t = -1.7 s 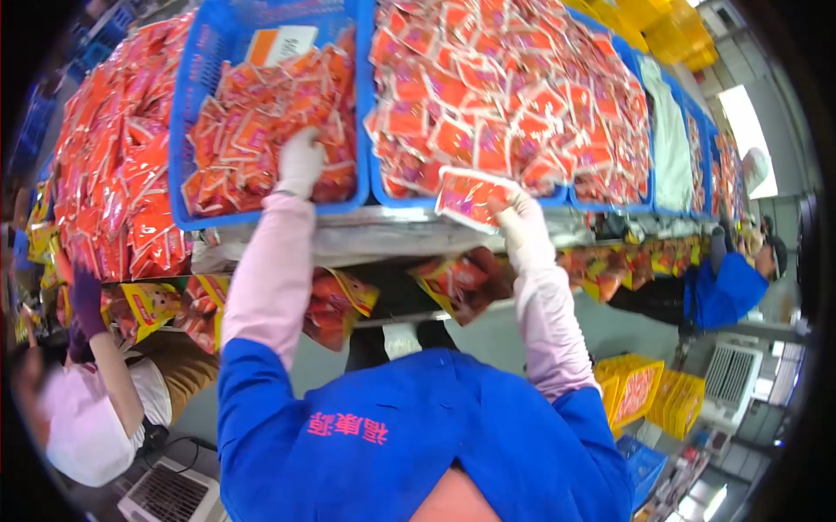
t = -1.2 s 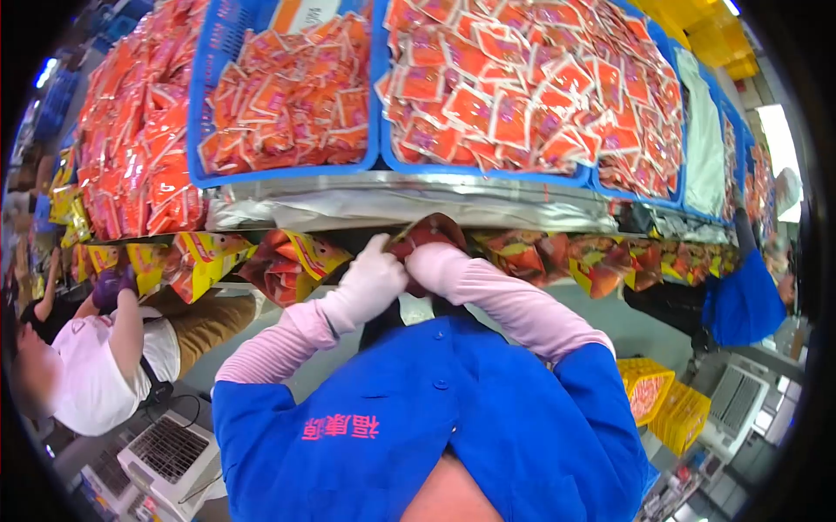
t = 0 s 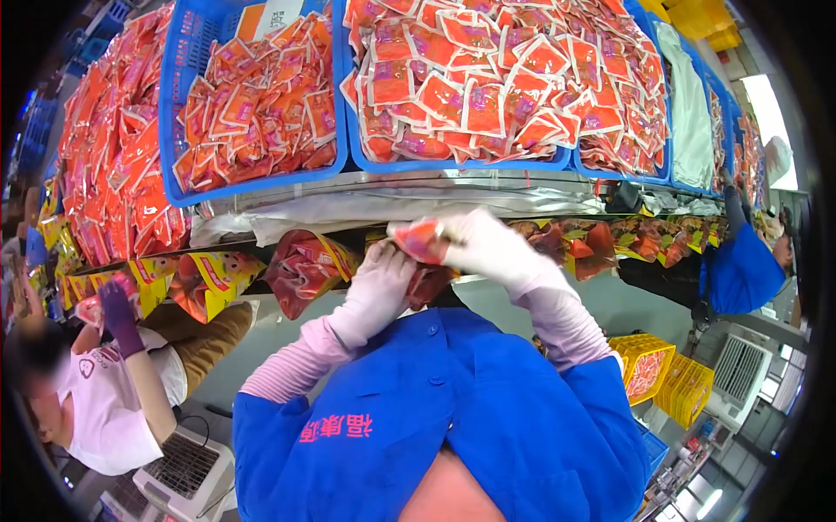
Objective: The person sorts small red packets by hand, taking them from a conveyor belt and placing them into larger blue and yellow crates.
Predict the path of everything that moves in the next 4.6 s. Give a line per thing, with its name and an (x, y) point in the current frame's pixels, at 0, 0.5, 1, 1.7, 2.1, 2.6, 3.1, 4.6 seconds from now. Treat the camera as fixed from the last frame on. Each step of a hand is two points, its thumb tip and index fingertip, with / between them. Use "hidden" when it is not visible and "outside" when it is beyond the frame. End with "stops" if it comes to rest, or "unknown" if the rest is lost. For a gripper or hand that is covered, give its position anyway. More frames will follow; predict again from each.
yellow and red pouch: hidden (367, 232) (277, 271) (277, 271) hidden hidden hidden hidden
left hand: (417, 304)/(412, 279) (370, 290)/(368, 288) (321, 128)/(319, 119) (370, 300)/(371, 282) (315, 219)/(307, 210) (282, 137)/(280, 134) (311, 292)/(311, 267) (344, 306)/(337, 281)
right hand: (438, 246)/(431, 241) (375, 285)/(377, 281) (398, 122)/(400, 111) (393, 268)/(391, 266) (352, 245)/(352, 235) (404, 144)/(409, 130) (357, 240)/(340, 224) (408, 123)/(404, 122)

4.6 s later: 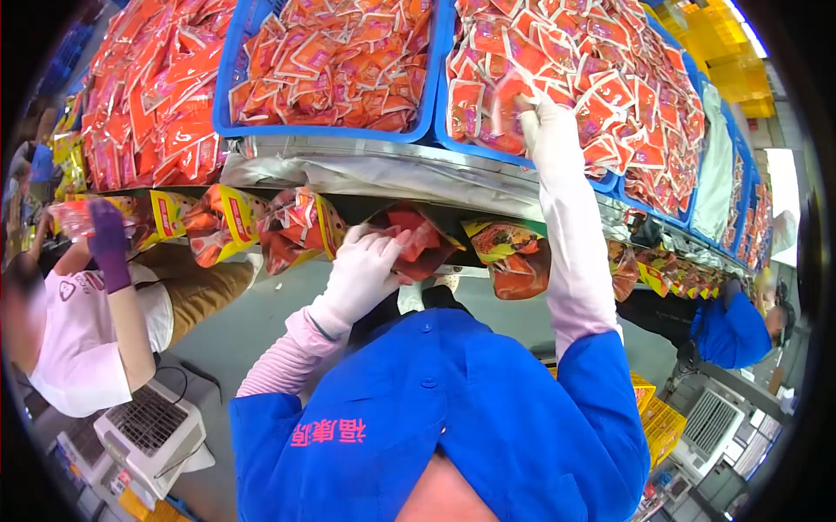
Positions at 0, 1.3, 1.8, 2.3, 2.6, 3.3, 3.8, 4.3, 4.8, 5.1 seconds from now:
red packet with white border: hidden hidden hidden hidden (488, 82) (403, 255) hidden hidden hidden hidden
yellow and red pouch: hidden (425, 242) (380, 225) (337, 222) hidden hidden hidden hidden hidden hidden
yellow and red pouch: hidden hidden hidden hidden (458, 239) (415, 230) (355, 219) (355, 219) hidden hidden
left hand: (403, 271)/(404, 243) (361, 171)/(363, 164) (361, 278)/(361, 271) (313, 73)/(309, 58) (327, 72)/(318, 67) (393, 270)/(398, 261) (335, 147)/(331, 132) (349, 104)/(362, 94) (406, 249)/(402, 251) (373, 189)/(368, 181)
right hand: (514, 110)/(507, 108) (490, 149)/(487, 136) (384, 263)/(389, 261) (434, 119)/(435, 105) (484, 107)/(491, 93) (433, 270)/(426, 255) (410, 192)/(415, 189) (531, 96)/(523, 85) (419, 236)/(423, 239) (400, 248)/(402, 244)

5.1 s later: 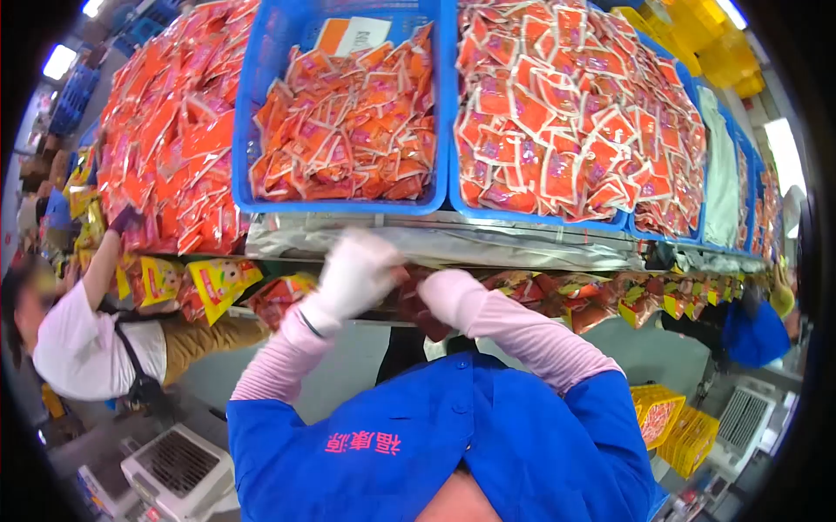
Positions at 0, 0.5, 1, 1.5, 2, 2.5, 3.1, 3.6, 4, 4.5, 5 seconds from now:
left hand: (398, 270)/(393, 263) (327, 146)/(327, 141) (423, 342)/(422, 322) (333, 164)/(327, 153) (334, 208)/(345, 205) (388, 330)/(381, 324) (334, 154)/(324, 141) (387, 311)/(397, 300) (379, 331)/(374, 317) (339, 184)/(330, 176) (331, 183)/(336, 178)
right hand: (426, 314)/(428, 309) (555, 166)/(567, 161) (441, 319)/(440, 309) (481, 199)/(475, 184) (515, 180)/(507, 162) (411, 322)/(413, 318) (516, 175)/(523, 174) (510, 229)/(499, 215) (392, 321)/(397, 314) (417, 241)/(414, 234) (523, 161)/(524, 156)

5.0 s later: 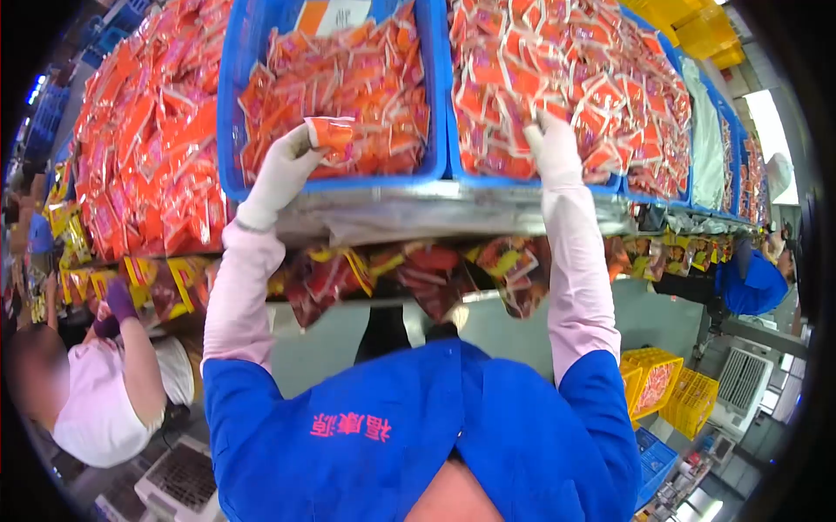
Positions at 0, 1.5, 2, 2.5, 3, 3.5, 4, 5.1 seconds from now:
small orange-red packet: hidden hidden hidden hidden (394, 303) (323, 282) (257, 268) hidden
red packet with white border: hidden hidden hidden hidden (475, 187) (346, 254) hidden hidden
left hand: (330, 156)/(336, 150) (353, 268)/(358, 250) (361, 315)/(360, 316) (351, 163)/(336, 161) (344, 284)/(347, 272) (317, 294)/(309, 277) (253, 277)/(249, 264) (335, 314)/(336, 311)
right hand: (523, 126)/(522, 121) (508, 165)/(502, 150) (375, 287)/(375, 280) (472, 141)/(485, 122) (460, 198)/(452, 180) (350, 273)/(344, 249) (326, 282)/(325, 278) (345, 297)/(352, 292)

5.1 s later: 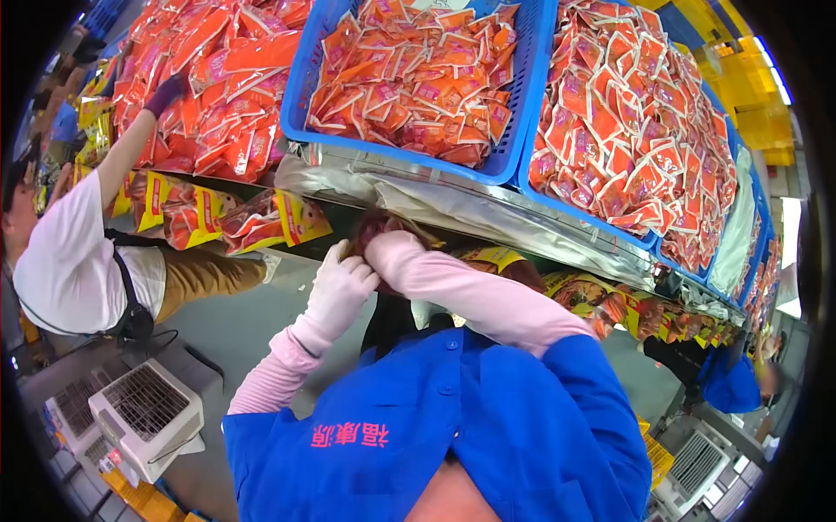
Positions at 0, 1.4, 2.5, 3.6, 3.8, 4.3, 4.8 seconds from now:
left hand: (366, 284)/(368, 281) (383, 275)/(386, 262) (358, 134)/(354, 128) (333, 272)/(321, 270) (388, 117)/(377, 110) (375, 97)/(373, 93) (350, 269)/(339, 254)
right hand: (377, 269)/(384, 267) (534, 205)/(527, 195) (541, 175)/(546, 160) (359, 268)/(357, 264) (570, 170)/(576, 155) (576, 180)/(580, 176) (365, 240)/(348, 224)

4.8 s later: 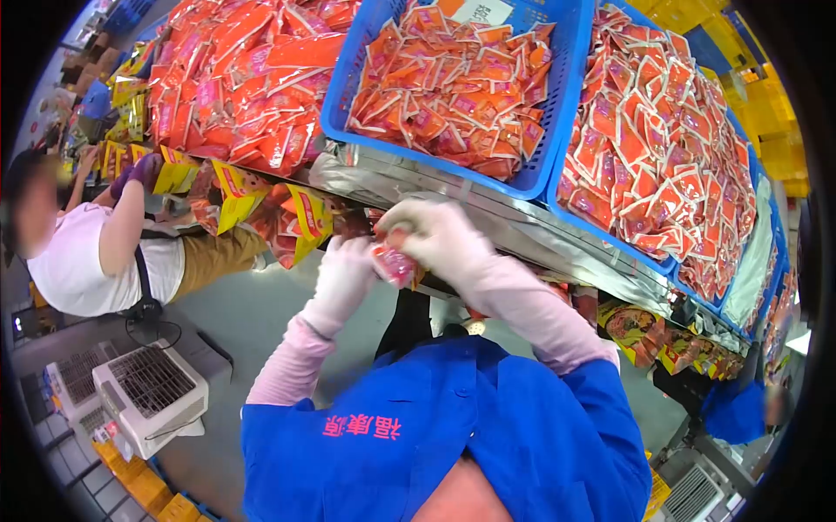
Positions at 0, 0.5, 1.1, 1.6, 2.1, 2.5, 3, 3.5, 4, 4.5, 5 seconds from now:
red packet with white border: hidden hidden (607, 161) (347, 225) hidden hidden hidden hidden hidden hidden hidden
small orange-red packet: hidden hidden hidden hidden (319, 200) (369, 105) hidden hidden hidden hidden hidden
yellow and red pouch: hidden hidden hidden hidden hidden (363, 223) (303, 201) (318, 225) hidden hidden hidden
yellow and red pouch: hidden hidden hidden hidden hidden hidden hidden (447, 274) (447, 274) (367, 239) (367, 243)
left hand: (379, 269)/(370, 253) (347, 266)/(344, 265) (385, 127)/(403, 110) (346, 283)/(346, 263) (316, 206)/(307, 194) (339, 115)/(345, 107) (319, 229)/(316, 227) (312, 212)/(308, 204) (378, 102)/(375, 99) (372, 268)/(375, 262) (358, 245)/(358, 238)
right hand: (400, 240)/(384, 223) (344, 245)/(350, 245) (612, 184)/(614, 183) (369, 217)/(371, 208) (334, 203)/(337, 194) (457, 164)/(464, 157) (335, 224)/(336, 220) (589, 171)/(601, 149) (569, 182)/(570, 148) (389, 279)/(390, 278) (558, 189)/(562, 178)

